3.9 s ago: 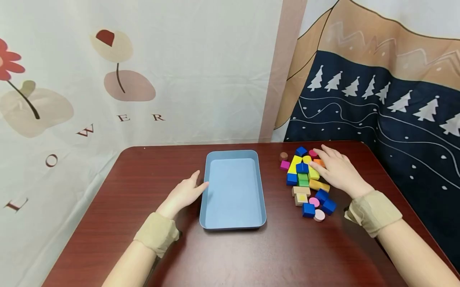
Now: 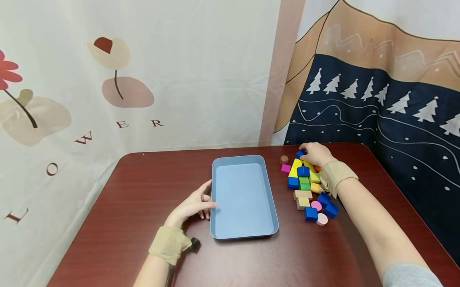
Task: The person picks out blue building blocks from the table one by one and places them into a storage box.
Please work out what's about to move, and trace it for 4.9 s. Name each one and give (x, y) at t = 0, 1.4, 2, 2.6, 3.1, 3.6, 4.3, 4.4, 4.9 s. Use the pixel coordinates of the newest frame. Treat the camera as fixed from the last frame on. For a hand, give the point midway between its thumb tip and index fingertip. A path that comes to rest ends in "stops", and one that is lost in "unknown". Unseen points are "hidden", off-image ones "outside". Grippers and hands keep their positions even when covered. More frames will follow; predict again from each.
blue cube block: (300, 155) (277, 147) (254, 150) (234, 158) (228, 167) (228, 172) stops
right hand: (295, 153) (270, 145) (245, 149) (225, 157) (219, 165) stops

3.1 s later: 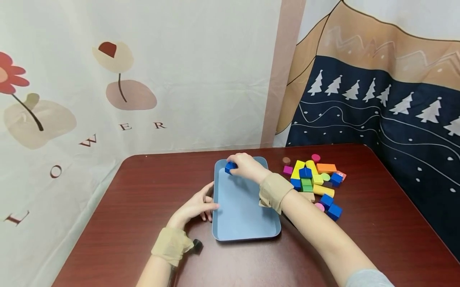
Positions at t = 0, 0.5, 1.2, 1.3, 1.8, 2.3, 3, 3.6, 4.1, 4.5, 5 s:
right hand: (221, 166) (220, 172) (220, 173) (220, 173) (221, 170) (223, 166) (224, 162) (228, 159) (233, 156) (247, 152) (262, 150)

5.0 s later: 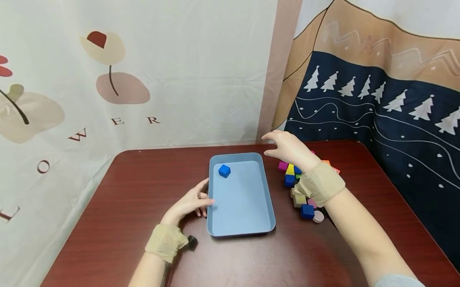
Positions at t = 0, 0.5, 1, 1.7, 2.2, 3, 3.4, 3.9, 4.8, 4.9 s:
blue cube block: (298, 171) (298, 171) (298, 171) (298, 171) (299, 170) (298, 169) (297, 167) (298, 163) (289, 153) (288, 153)
right hand: (257, 147) (275, 149) (285, 153) (290, 164) (292, 167) (293, 167) (292, 165) (291, 161) (284, 151) (283, 150)

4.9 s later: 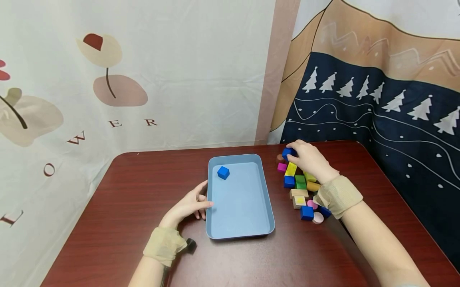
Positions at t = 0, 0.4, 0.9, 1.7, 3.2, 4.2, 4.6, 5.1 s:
blue cube block: (287, 154) (281, 151) (269, 149) (249, 151) (240, 164) (241, 167) stops
right hand: (282, 151) (273, 149) (260, 149) (239, 151) (229, 163) (230, 167) stops

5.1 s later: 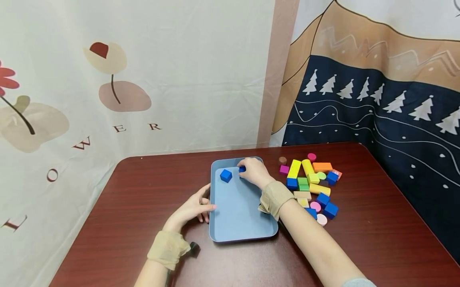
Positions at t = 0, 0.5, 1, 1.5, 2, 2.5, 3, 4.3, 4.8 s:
right hand: (232, 170) (232, 168) (234, 167) (236, 164) (242, 162) (253, 160) (274, 154) (323, 165) (328, 172)

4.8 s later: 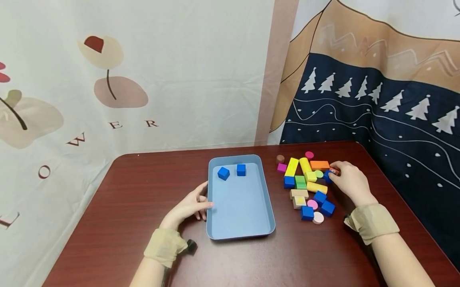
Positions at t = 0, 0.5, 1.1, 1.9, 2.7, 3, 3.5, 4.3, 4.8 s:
blue cube block: (328, 177) (329, 175) (329, 176) (330, 176) (332, 174) (332, 170) (327, 164) (314, 152) (303, 147)
right hand: (325, 171) (323, 174) (323, 176) (324, 176) (326, 173) (326, 168) (321, 163) (308, 151) (298, 145)

